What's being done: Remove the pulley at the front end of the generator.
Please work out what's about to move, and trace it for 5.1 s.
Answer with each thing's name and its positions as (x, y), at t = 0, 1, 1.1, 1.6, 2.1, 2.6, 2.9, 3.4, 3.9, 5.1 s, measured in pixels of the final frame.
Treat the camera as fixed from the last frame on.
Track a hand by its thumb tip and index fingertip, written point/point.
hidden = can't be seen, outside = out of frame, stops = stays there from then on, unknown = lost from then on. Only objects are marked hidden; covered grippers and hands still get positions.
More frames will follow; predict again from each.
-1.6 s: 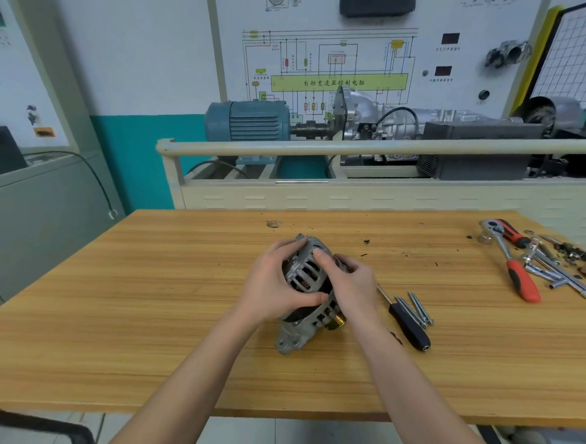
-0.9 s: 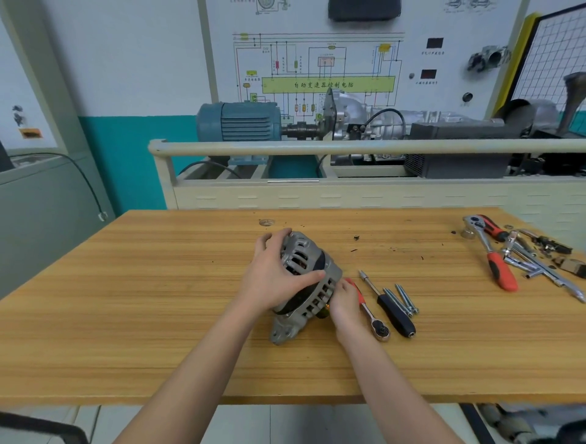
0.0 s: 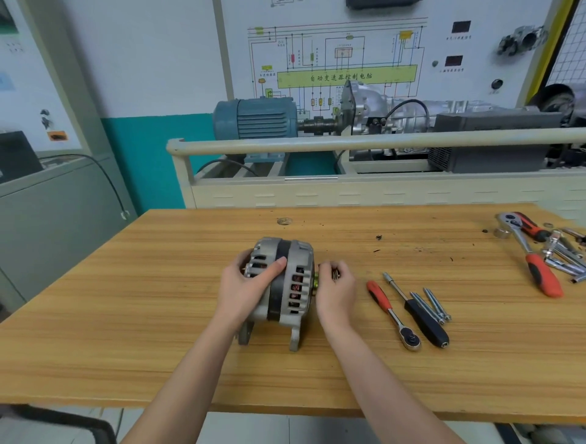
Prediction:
silver generator body: (279, 284) (322, 289) (320, 288) (327, 299) (333, 304) (323, 304) (314, 301) (323, 311) (331, 325) (333, 323)
brass-colored grooved pulley: (328, 279) (354, 255) (349, 254) (332, 253) (343, 257) (325, 250) (309, 246) (337, 265) (343, 276) (339, 282)
silver hex nut: hidden hidden hidden hidden (343, 260) (325, 253) (310, 249) (337, 268) (341, 278) (337, 281)
left hand: (288, 263)/(268, 253) (294, 257)/(313, 265) (289, 256)/(298, 260) (286, 270)/(302, 273) (318, 244)/(315, 239) (305, 244)/(309, 247) (297, 245)/(302, 245) (318, 248)/(324, 247) (326, 254)/(330, 250) (311, 247)/(320, 254)
right hand: (323, 262)/(317, 270) (343, 243)/(345, 251) (337, 241)/(341, 249) (317, 244)/(320, 248) (318, 280)/(331, 229) (296, 265)/(314, 236) (283, 261)/(301, 230) (303, 277)/(329, 244) (316, 297)/(343, 254) (329, 282)/(329, 258)

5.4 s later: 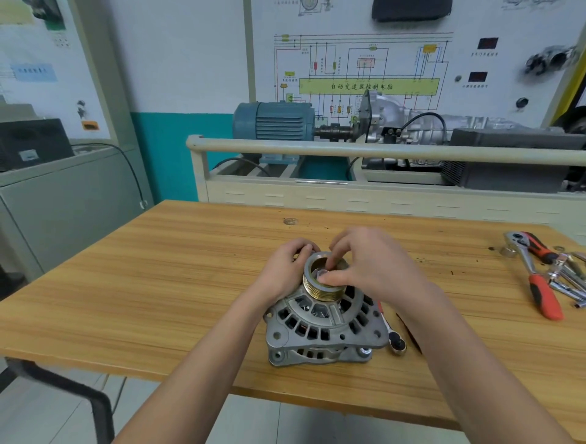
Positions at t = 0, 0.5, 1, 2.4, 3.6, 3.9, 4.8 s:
left hand: (309, 245)/(317, 254) (310, 245)/(318, 253) (320, 249)/(322, 240) (328, 300)/(326, 262) (347, 297)/(324, 254) (335, 304)/(328, 264) (342, 302)/(322, 256)
right hand: (312, 274)/(321, 266) (314, 273)/(316, 268) (311, 268)/(322, 252) (323, 277)/(331, 268) (322, 274)/(328, 266) (326, 277)/(331, 273) (323, 278)/(308, 273)

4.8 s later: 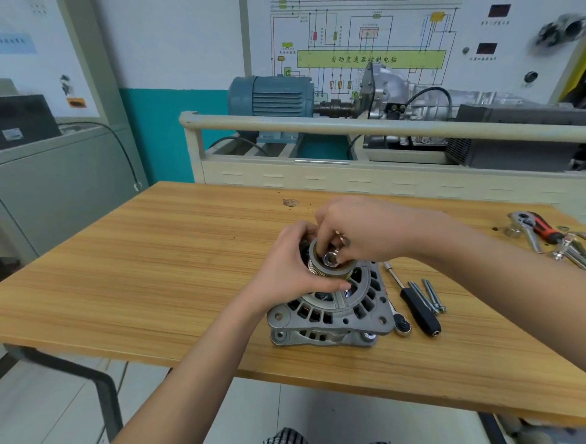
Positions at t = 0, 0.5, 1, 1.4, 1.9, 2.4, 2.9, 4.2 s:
right hand: (328, 261)/(313, 255) (324, 259)/(312, 250) (325, 257)/(312, 251) (325, 258)/(312, 252) (324, 258)/(310, 251) (320, 256)/(319, 242) (317, 260)/(323, 244) (324, 250)/(312, 244)

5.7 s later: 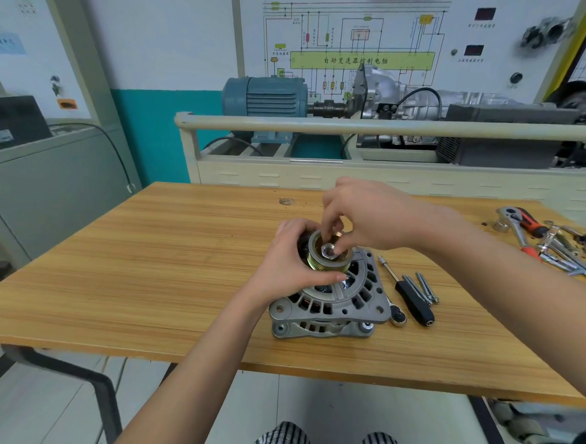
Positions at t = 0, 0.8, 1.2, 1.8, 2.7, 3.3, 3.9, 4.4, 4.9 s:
left hand: (345, 276)/(329, 234) (344, 276)/(329, 236) (342, 275)/(328, 236) (341, 275)/(331, 236) (348, 277)/(332, 233) (348, 284)/(333, 232) (355, 285)/(334, 230) (345, 273)/(329, 231) (357, 272)/(328, 229)
right hand: (323, 249)/(318, 238) (319, 253)/(324, 241) (325, 240)/(318, 235) (321, 256)/(325, 246) (325, 253)/(310, 248) (323, 256)/(315, 247) (316, 251)/(320, 238) (314, 251)/(324, 239) (321, 253)/(317, 237)

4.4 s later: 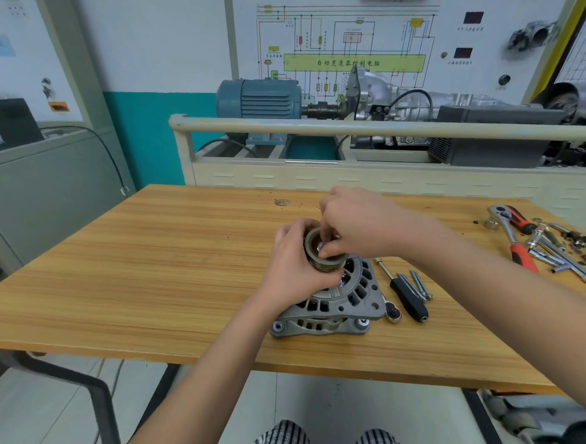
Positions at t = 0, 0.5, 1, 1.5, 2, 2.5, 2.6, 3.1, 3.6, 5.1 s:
brass-colored grooved pulley: (325, 250) (325, 248) (325, 250) (325, 249) (326, 248) (326, 249) (325, 249) (326, 250) (328, 243) (344, 239)
silver hex nut: (321, 247) (323, 247) (329, 250) (326, 252) (329, 218) (382, 256) (385, 266) (383, 281) stops
left hand: (341, 270)/(324, 230) (352, 270)/(323, 228) (341, 269)/(324, 231) (350, 272)/(325, 230) (342, 270)/(326, 221) (341, 271)/(327, 225) (344, 273)/(328, 226) (344, 272)/(323, 228) (338, 268)/(322, 218) (337, 254)/(342, 231)
right hand: (310, 250)/(320, 238) (317, 251)/(312, 236) (318, 246)/(315, 240) (315, 251)/(317, 241) (321, 223)/(332, 217) (378, 248)/(384, 248) (381, 260)/(385, 261) (377, 250)/(377, 244) (325, 280)/(325, 217) (336, 249)/(345, 226)

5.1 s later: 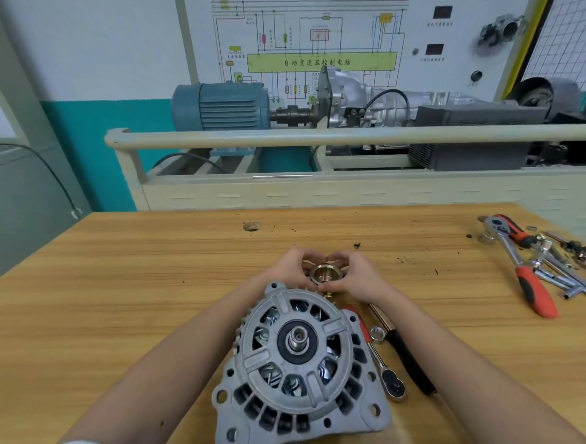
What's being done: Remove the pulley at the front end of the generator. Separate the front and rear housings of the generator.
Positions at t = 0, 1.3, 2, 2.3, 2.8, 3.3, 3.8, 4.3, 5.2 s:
silver generator body: (298, 366) (299, 351) (297, 343) (306, 337) (311, 333) (290, 354) (290, 350) (293, 357) (290, 352)
left hand: (318, 295)/(322, 264) outside/(246, 334) (267, 424)/(262, 301) (282, 361)/(272, 291) (271, 308)/(274, 303) (235, 393)/(237, 338) (240, 344)/(253, 323) (258, 350)/(256, 319) (293, 311)/(267, 341)
right hand: (317, 290)/(326, 257) (335, 442)/(340, 302) (323, 420)/(350, 303) (328, 402)/(359, 296) (355, 297)/(346, 299) (324, 308)/(325, 290) (337, 314)/(326, 294) (355, 318)/(335, 308) (312, 386)/(316, 376)

